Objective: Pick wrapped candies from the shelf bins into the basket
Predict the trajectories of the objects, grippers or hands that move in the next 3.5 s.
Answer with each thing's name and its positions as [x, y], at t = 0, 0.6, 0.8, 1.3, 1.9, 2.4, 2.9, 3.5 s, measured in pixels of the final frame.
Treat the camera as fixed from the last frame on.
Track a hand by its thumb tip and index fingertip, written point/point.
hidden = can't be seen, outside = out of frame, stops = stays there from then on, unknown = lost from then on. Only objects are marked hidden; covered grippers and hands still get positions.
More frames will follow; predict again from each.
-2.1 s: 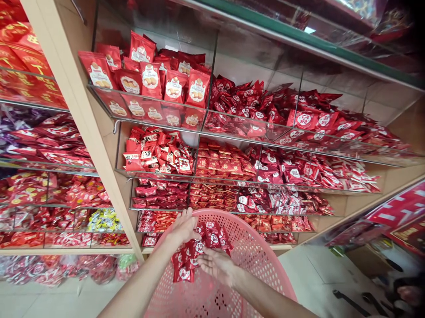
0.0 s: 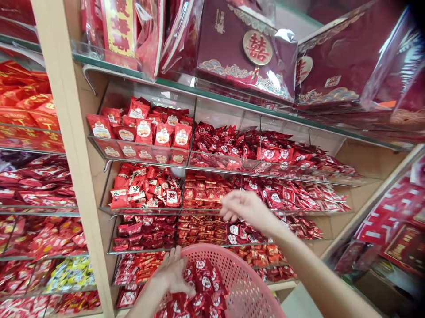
red candy packet with white label: hidden hidden hidden [241, 168] [239, 145] [226, 121] hidden hidden
left hand: [194, 300]/[186, 257] [196, 300]/[185, 267] [195, 300]/[185, 261] [194, 295]/[185, 261] [193, 295]/[185, 260] [184, 276]/[184, 260] [186, 276]/[183, 261] [193, 292]/[184, 261]
right hand: [223, 201]/[223, 206] [225, 154]/[235, 142] [227, 150]/[236, 141] [248, 165]/[234, 158] [238, 146]/[235, 139] [230, 124]/[226, 115] [221, 126]/[218, 126] [198, 148]/[202, 144]

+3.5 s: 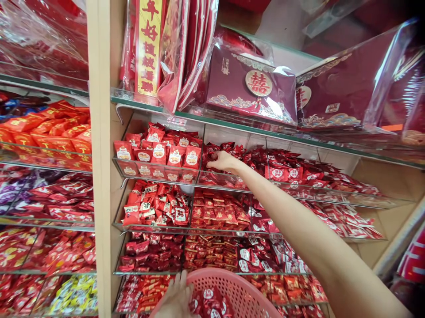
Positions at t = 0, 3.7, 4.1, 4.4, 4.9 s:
left hand: outside/[192, 287] [203, 307]/[192, 300] [202, 309]/[193, 300] [202, 310]/[193, 293] [207, 311]/[192, 295]

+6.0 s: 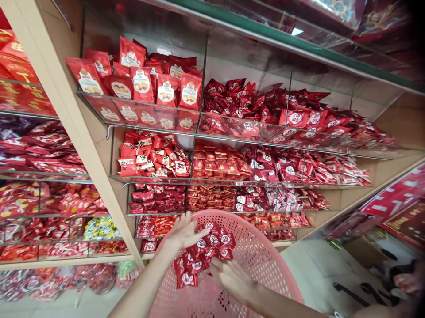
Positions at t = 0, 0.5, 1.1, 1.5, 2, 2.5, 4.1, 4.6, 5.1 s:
red candy packet with white label: [221, 222] [209, 284] [207, 277] [210, 275] stops
red candy packet with white label: hidden hidden hidden hidden hidden hidden [241, 101] [236, 197] [216, 265]
right hand: [217, 271]/[214, 272] [215, 300]/[216, 295] [218, 302]/[210, 290] [215, 229]/[209, 228] [220, 98]/[221, 102] [201, 115]/[208, 106] [228, 96]/[235, 101] [234, 205]/[231, 181] [218, 276]/[210, 256]

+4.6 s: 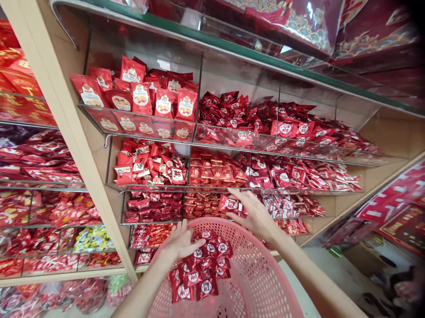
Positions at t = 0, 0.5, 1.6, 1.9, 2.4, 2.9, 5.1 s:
red candy packet with white label: [232, 205] [213, 276] hidden hidden hidden hidden hidden
right hand: [230, 213]/[228, 189] [215, 288]/[207, 267] [207, 298]/[207, 283] [207, 299]/[207, 282] [205, 299]/[207, 278] [238, 143]/[237, 144] [232, 135]/[241, 129]

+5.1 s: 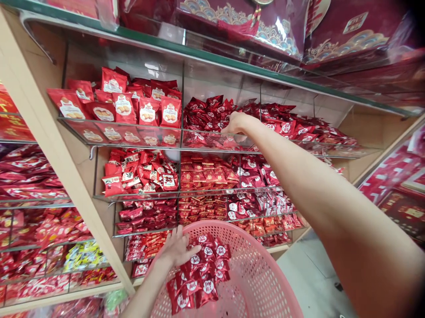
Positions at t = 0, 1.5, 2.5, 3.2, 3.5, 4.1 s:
red candy packet with white label: hidden [230, 119] [238, 147] [204, 285] [207, 282] hidden
right hand: [220, 139]/[228, 132] [220, 128]/[227, 123] [231, 144]/[230, 126] [211, 289]/[196, 271] [213, 297]/[205, 279] [200, 240]/[197, 227]

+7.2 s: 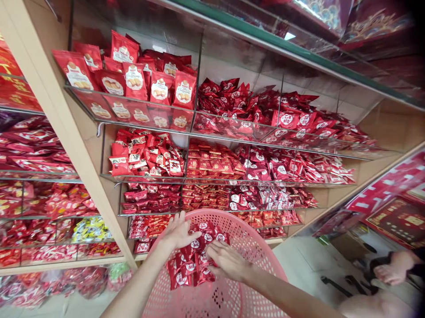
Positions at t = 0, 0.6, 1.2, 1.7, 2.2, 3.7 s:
red candy packet with white label: hidden hidden hidden hidden [232, 112] [209, 235]
left hand: [202, 232]/[191, 229] [202, 232]/[191, 228] [203, 232]/[189, 224] [202, 232]/[188, 227] [202, 232]/[189, 228] [195, 226]/[188, 229]
right hand: [210, 268]/[209, 261] [207, 261]/[209, 255] [233, 107]/[234, 103] [228, 122]/[229, 113] [229, 120]/[232, 115] [215, 230]/[220, 233]

